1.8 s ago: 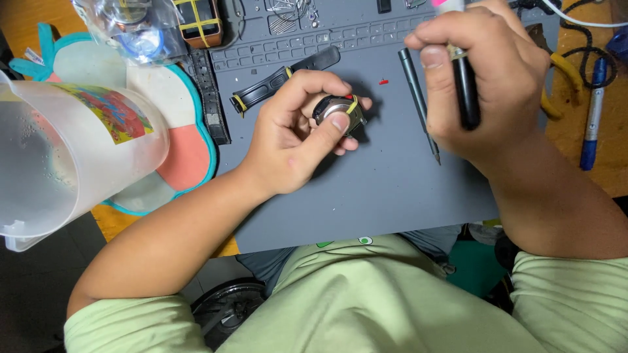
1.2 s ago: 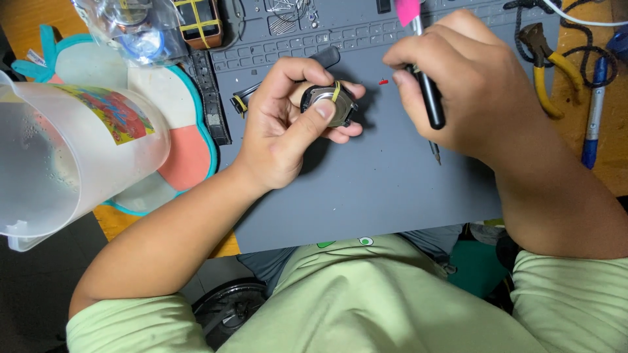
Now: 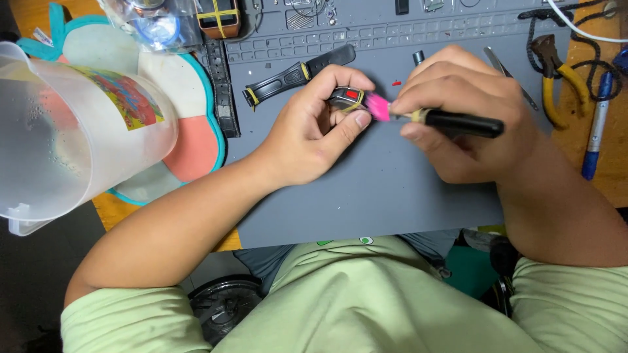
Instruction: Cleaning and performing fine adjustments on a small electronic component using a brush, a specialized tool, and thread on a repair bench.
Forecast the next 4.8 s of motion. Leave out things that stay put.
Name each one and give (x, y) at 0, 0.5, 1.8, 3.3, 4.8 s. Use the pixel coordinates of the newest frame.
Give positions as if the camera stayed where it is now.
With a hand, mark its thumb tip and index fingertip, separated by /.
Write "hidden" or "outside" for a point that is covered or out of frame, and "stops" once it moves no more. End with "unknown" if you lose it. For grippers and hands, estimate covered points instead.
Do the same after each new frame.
black and red digital watch case: (347, 99) (352, 98) (328, 97) (333, 105) (365, 115)
pink-bristled brush: (430, 117) (461, 70) (422, 86) (419, 101) (417, 93)
small red watch button: (396, 83) (396, 83) (371, 108) (375, 113) hidden
left hand: (367, 116)/(368, 95) (371, 117)/(372, 89) (367, 111)/(341, 86) (370, 119)/(346, 95) (373, 128)/(383, 102)
right hand: (407, 129)/(396, 109) (433, 64)/(425, 56) (382, 110)/(404, 87) (376, 111)/(399, 101) (378, 116)/(398, 87)

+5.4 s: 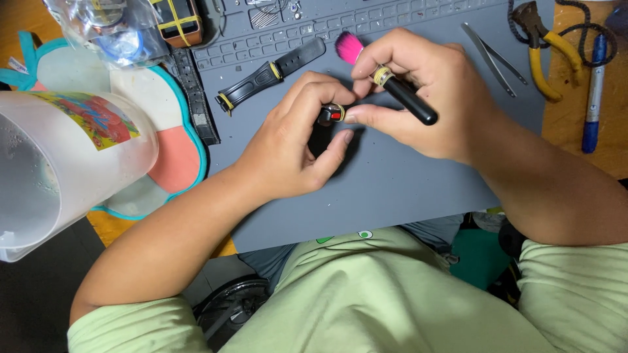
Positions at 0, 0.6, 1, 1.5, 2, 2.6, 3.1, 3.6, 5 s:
black and red digital watch case: (331, 115) (307, 111) (340, 108) (322, 123) (324, 129) (326, 136) stops
pink-bristled brush: (384, 76) (372, 88) (363, 84) stops
long black strap half with holes: (298, 57) (298, 57) (298, 57) (298, 57) (335, 37) (298, 157) hidden hidden hidden
black strap half with buckle: (247, 86) (247, 86) (247, 86) (247, 86) (262, 25) (281, 81) (331, 112) (342, 106) (340, 99)
yellow rubber band: (225, 101) (225, 101) (225, 101) (225, 101) (220, 16) (283, 64) (342, 107) (358, 90) (359, 63)
yellow rubber band: (275, 70) (275, 70) (275, 70) (275, 70) (312, 36) hidden hidden hidden hidden
left hand: (348, 131)/(350, 100) (327, 112)/(324, 108) (331, 135)/(361, 103) (330, 153)/(354, 123) (314, 177)/(329, 168) (284, 104)/(310, 93) (323, 131)/(347, 122) (324, 104)/(335, 85) (312, 91)/(330, 77)
right hand: (349, 117)/(361, 77) (388, 92)/(360, 81) (418, 53)/(382, 42) (307, 92)/(285, 65) (295, 55)/(293, 22) (369, 82)/(368, 50) (358, 104)/(363, 98) (382, 75)/(386, 73) (398, 32)/(406, 28)

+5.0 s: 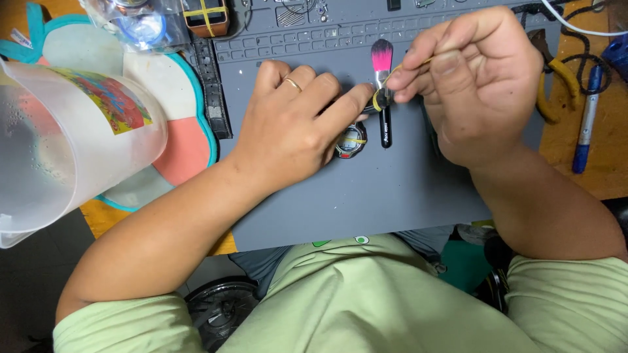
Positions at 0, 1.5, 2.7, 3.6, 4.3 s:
long black strap half with holes: hidden (320, 112) (397, 110) (364, 147) (363, 140)
black strap half with buckle: (370, 108) (291, 41) (324, 120) (328, 128) (330, 127)
yellow rubber band: hidden (314, 98) (358, 95) hidden (362, 107)
left hand: (346, 98)/(363, 85) (299, 64)/(319, 40) (346, 100)/(357, 79) (354, 114)/(358, 97) (352, 114)/(353, 100)
right hand: (441, 49)/(445, 46) outside/(584, 25) (406, 147)/(440, 122) (377, 106)/(365, 110) (373, 112)/(374, 111)

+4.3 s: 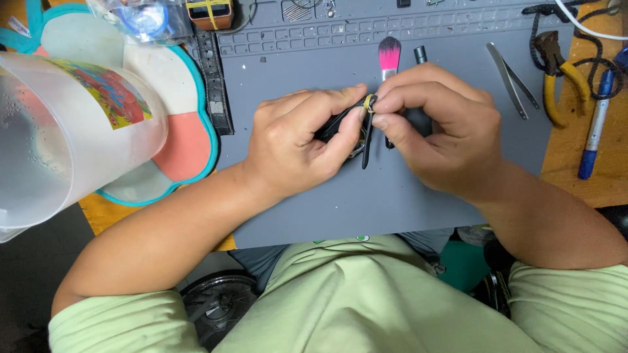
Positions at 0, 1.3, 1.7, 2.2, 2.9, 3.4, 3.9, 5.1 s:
long black strap half with holes: (368, 137) (381, 100) (393, 78) (393, 65) (394, 95) (393, 64) (415, 78) (388, 111)
black strap half with buckle: (336, 124) (328, 103) (330, 99) (348, 94) (315, 126) (313, 133) (341, 114) (337, 122)
yellow rubber band: (369, 103) (368, 94) (381, 84) (365, 84) (367, 103) (380, 103) (384, 112) (377, 109)
left hand: (359, 110)/(360, 96) (344, 97)/(340, 99) (349, 94)/(341, 107) (356, 93)/(347, 106) (352, 108)/(354, 116) (346, 104)/(365, 114) (369, 122)/(374, 124) (369, 122)/(378, 110)
right hand: (380, 109)/(382, 108) (393, 140)/(419, 136) (415, 93)/(431, 119) (417, 71)/(391, 78) (446, 88)/(430, 92) (394, 114)/(414, 114) (402, 131)/(421, 142) (436, 131)/(403, 114)

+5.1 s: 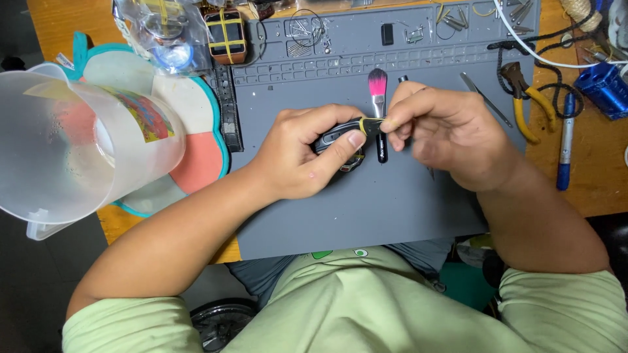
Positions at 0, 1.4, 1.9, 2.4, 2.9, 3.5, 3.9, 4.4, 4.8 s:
long black strap half with holes: (375, 126) (385, 113) (389, 147) (397, 148) (389, 131) (376, 136) (381, 115) (376, 70) (397, 113)
black strap half with buckle: (334, 135) (324, 122) (328, 138) (340, 149) (329, 133) hidden hidden hidden hidden
yellow rubber band: (366, 124) (371, 131) (385, 131) (378, 129) (377, 126) (367, 128) (378, 122) (374, 93) (364, 129)
left hand: (360, 134)/(367, 125) (347, 124)/(352, 130) (352, 144)/(361, 148) (361, 145)/(366, 140) (351, 129)/(360, 124) (347, 133)/(327, 149) (347, 124)/(358, 142) (334, 105)/(340, 122) (355, 132)/(360, 150)
right hand: (413, 139)/(387, 127) (462, 140)/(418, 157) (506, 98)/(456, 142) (419, 171)/(429, 146) (400, 167)/(443, 159) (395, 147)/(418, 146) (403, 156)/(443, 143) (409, 124)/(442, 125) (381, 121)/(379, 127)

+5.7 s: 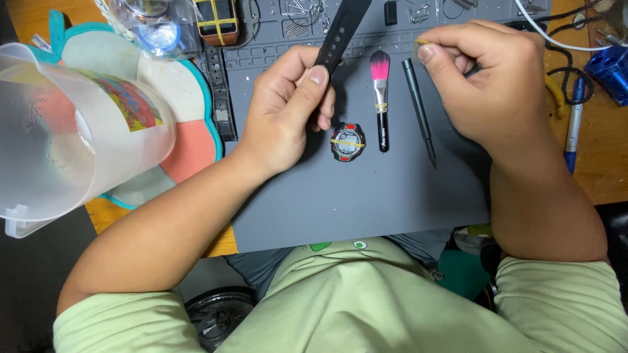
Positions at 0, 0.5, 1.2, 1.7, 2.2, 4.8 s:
pink-bristled brush: (381, 102) (381, 102) (381, 102) (381, 102) (417, 103) (415, 55)
long black strap half with holes: (342, 29) (397, 84) (447, 38) (442, 49) (460, 51) (288, 99)
black strap half with buckle: (319, 69) (331, 105) (344, 73) (336, 76) (353, 67) (341, 71)
left hand: (322, 73)/(334, 75) (354, 103)/(359, 100) (332, 87)/(353, 61) (328, 79)/(340, 64) (305, 105)/(340, 53) (300, 64)/(324, 80)
right hand: (428, 44)/(420, 37) (376, 112)/(379, 48) (468, 22)/(463, 40) (439, 48)/(416, 40) (449, 50)/(427, 42) unknown

